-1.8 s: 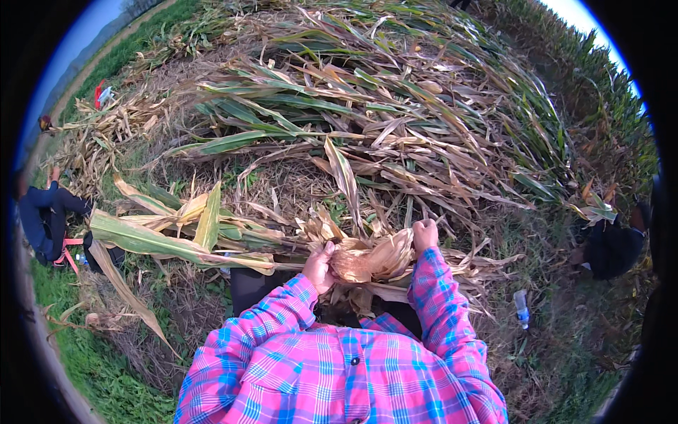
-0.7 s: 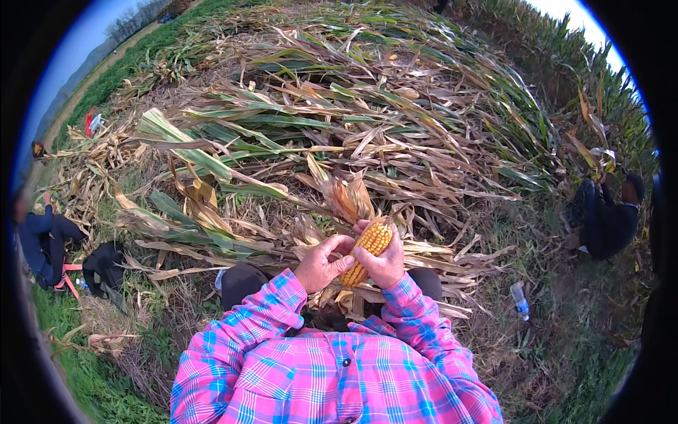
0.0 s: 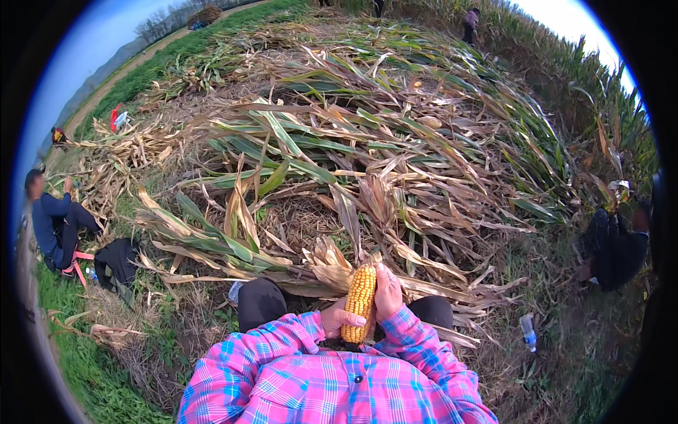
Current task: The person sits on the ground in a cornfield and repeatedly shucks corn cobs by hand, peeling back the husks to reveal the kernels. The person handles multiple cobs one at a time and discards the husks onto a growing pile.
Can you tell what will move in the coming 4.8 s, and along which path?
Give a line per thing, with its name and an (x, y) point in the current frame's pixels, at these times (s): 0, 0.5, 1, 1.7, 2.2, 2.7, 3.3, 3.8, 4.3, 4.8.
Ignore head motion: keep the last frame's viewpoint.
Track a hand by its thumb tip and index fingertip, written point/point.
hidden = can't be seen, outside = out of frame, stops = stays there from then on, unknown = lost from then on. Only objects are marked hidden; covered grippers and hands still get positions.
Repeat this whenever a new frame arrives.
ear of corn: (359, 303) (337, 296) (317, 278) (317, 293) (380, 237) hidden hidden hidden hidden hidden
ear of corn: hidden hidden hidden hidden hidden hidden hidden hidden (359, 225) (404, 238)
leafy corn stalk: (341, 191) (341, 191) (341, 191) (341, 191) (341, 191) (352, 184) (335, 199) (323, 196) stops
leafy corn stalk: hidden hidden hidden hidden hidden hidden (354, 196) (356, 203) (328, 212) (360, 234)
left hand: (361, 320)/(376, 309) (335, 285)/(347, 286) (326, 284)/(322, 268) (320, 285)/(324, 283) (320, 281)/(320, 282) (345, 296)/(346, 295) (342, 290)/(343, 290) (340, 279)/(342, 281) (350, 286)/(352, 287) (341, 273)/(342, 269)
right hand: (378, 266)/(366, 268) (354, 280)/(357, 287) (323, 307)/(329, 282) (322, 317)/(324, 307) (384, 226)/(378, 232) (379, 208)/(380, 208) (363, 229)/(367, 231) (393, 219)/(399, 211) (380, 245)/(382, 242) (439, 263)/(437, 257)

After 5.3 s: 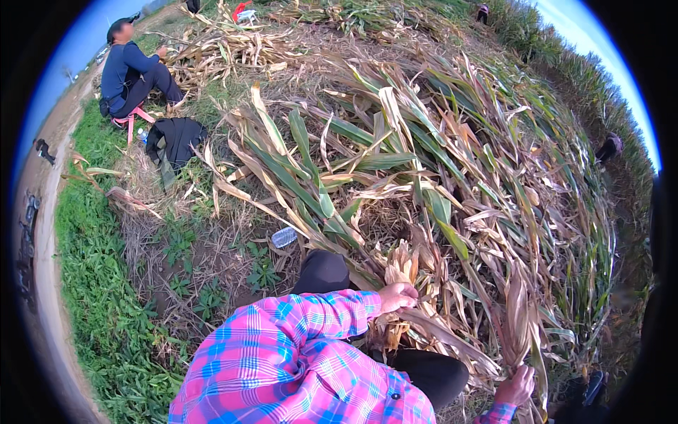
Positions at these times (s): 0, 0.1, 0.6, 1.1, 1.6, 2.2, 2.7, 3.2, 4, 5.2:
ear of corn: (516, 316) (491, 315) (484, 374) (464, 327) (407, 304) (396, 296) (405, 293) (397, 281) (400, 287) (399, 314)
leafy corn stalk: (485, 302) (461, 303) (468, 337) (435, 272) (372, 268) (364, 264) (375, 260) (368, 255) (372, 256) (393, 255)
left hand: (415, 302)/(416, 297) (429, 300)/(425, 301) (484, 295)/(475, 308) (452, 233)/(445, 255) (380, 277)/(386, 268) (376, 269)/(377, 268) (391, 275)/(395, 275) (391, 282)/(397, 278) (394, 288)/(391, 291) (390, 286)/(401, 288)
right hand: (518, 375)/(520, 372) (493, 373)/(496, 371) (450, 423)/(462, 420) (449, 344)/(466, 327) (410, 323)/(423, 316) (408, 320)/(422, 309) (417, 302)/(424, 292) (396, 289)/(400, 288) (421, 274)/(420, 278) (429, 313)/(423, 324)

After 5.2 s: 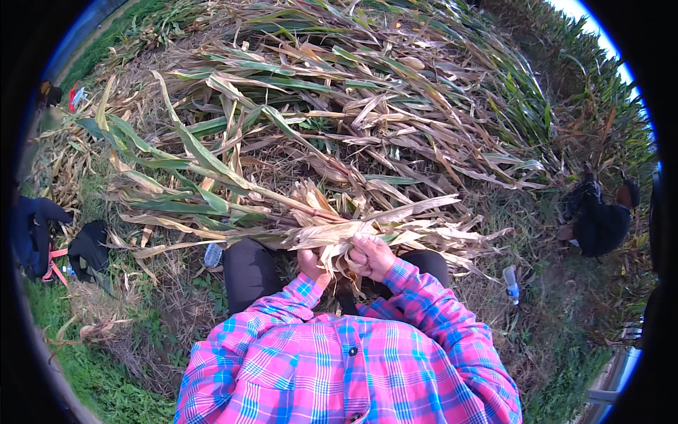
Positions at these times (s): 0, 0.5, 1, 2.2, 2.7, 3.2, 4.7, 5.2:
ear of corn: (333, 252) (328, 267) (301, 265) hidden hidden hidden hidden hidden
leafy corn stalk: (291, 204) (290, 202) (303, 221) stops
left hand: (309, 232)/(321, 226) (317, 236)/(318, 233) (277, 229)/(294, 236) (300, 249)/(302, 249) (308, 252)/(308, 252) stops
right hand: (357, 233)/(358, 247) (358, 229)/(359, 241) (313, 270)/(312, 267) (406, 236)/(411, 231) (416, 231)/(418, 232) stops

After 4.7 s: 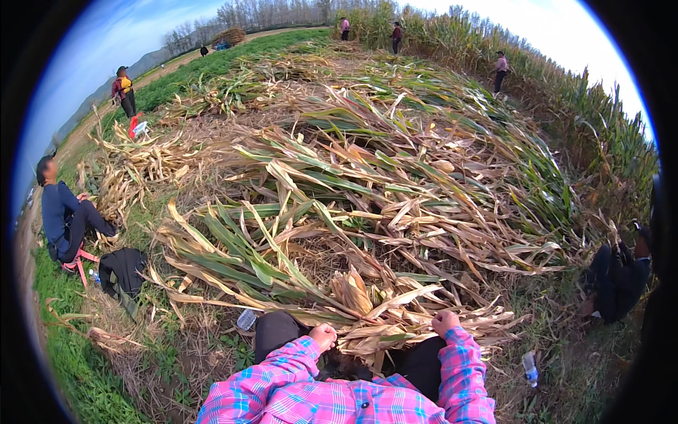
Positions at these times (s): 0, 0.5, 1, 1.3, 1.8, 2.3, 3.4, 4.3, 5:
leafy corn stalk: (339, 233) (339, 233) (339, 233) (339, 233) (339, 233) (339, 233) (339, 233) (339, 233) (327, 244)
dry reddish corn stalk: hidden hidden hidden hidden hidden hidden (384, 230) (395, 243) (362, 262)
left hand: (336, 334)/(335, 334) (336, 335)/(335, 334) (335, 335)/(335, 333) (335, 335)/(335, 333) (334, 334)/(333, 332) (338, 338)/(337, 336) (347, 318)/(348, 318) (353, 323)/(353, 323) (359, 328)/(360, 327)
right hand: (434, 320)/(435, 320) (434, 320)/(435, 320) (434, 320)/(435, 320) (434, 320)/(436, 321) (435, 320)/(437, 320) (420, 322)/(422, 323) (377, 249)/(380, 246) (401, 264)/(407, 259) (368, 285)/(378, 281)

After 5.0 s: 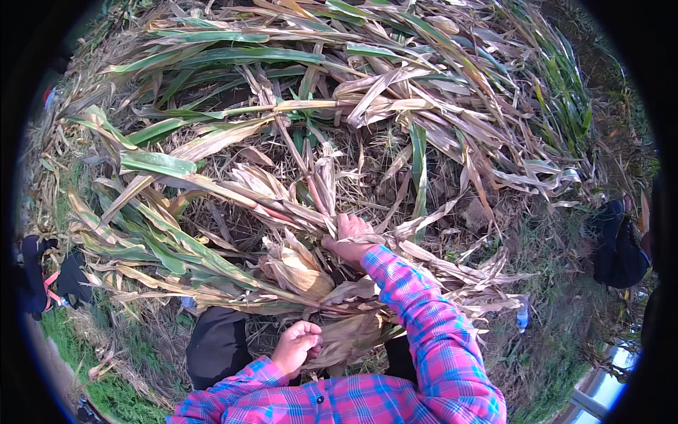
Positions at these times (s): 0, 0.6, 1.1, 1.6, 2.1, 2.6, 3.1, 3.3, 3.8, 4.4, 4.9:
ear of corn: hidden hidden hidden hidden (327, 271) (326, 264) (329, 318) (323, 325) (312, 326) (295, 330) (321, 321)
leafy corn stalk: (238, 198) (238, 156) (238, 156) hidden hidden hidden hidden hidden hidden hidden hidden
leafy corn stalk: (307, 105) (288, 103) (286, 118) (256, 248) (245, 336) (241, 335) (248, 385) (245, 388) (243, 385) (233, 390) (246, 376)
dry reddish corn stalk: (314, 191) (361, 293) stops
left hand: (318, 336)/(319, 331) (289, 325)/(292, 318) (283, 308)/(286, 302) (301, 327)/(301, 319) (295, 309)/(294, 300) (301, 311)/(297, 302) (309, 325)/(311, 302) (305, 334)/(301, 312) (295, 330)/(294, 317) (291, 323)/(291, 319) (277, 307)/(282, 305)
right hand: (327, 240)/(343, 224) (311, 121)/(318, 106) (317, 130)/(324, 121) (282, 261)/(289, 248) (300, 318)/(295, 302) (321, 289)/(342, 255) (323, 340)/(345, 301) (320, 344)/(340, 309) (315, 349)/(332, 315) (300, 349)/(307, 340) (363, 310)/(369, 306)

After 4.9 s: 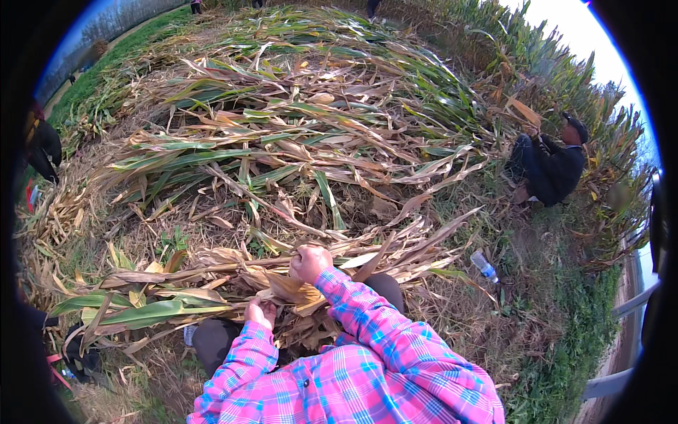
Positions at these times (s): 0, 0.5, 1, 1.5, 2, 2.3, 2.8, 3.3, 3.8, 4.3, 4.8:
ear of corn: (284, 288) (282, 290) (288, 288) (295, 282) (272, 292) (297, 299) (314, 309) (311, 293) (323, 274) (241, 293) (309, 310)
leafy corn stalk: (233, 306) (229, 307) (239, 303) (229, 305) (229, 305) (233, 297) (238, 296) (231, 284) (238, 275) (229, 264) (227, 256)
left hand: (255, 297)/(259, 295) (245, 302)/(245, 300) (297, 287)/(286, 269) (300, 273)/(278, 253) (281, 286)/(264, 275) (301, 294)/(290, 289) (297, 293)/(297, 291) (276, 284)/(284, 280) (300, 311)/(297, 305) (262, 299)/(256, 283) (312, 324)/(298, 295)
right hand: (300, 255)/(305, 256) (329, 249)/(331, 251) (303, 277)/(297, 279) (308, 337)/(308, 341) (301, 306)/(304, 297) (294, 326)/(293, 302) (303, 340)/(289, 314) (307, 306)/(296, 294) (320, 266)/(314, 263) (269, 322)/(269, 290) (282, 336)/(270, 322)

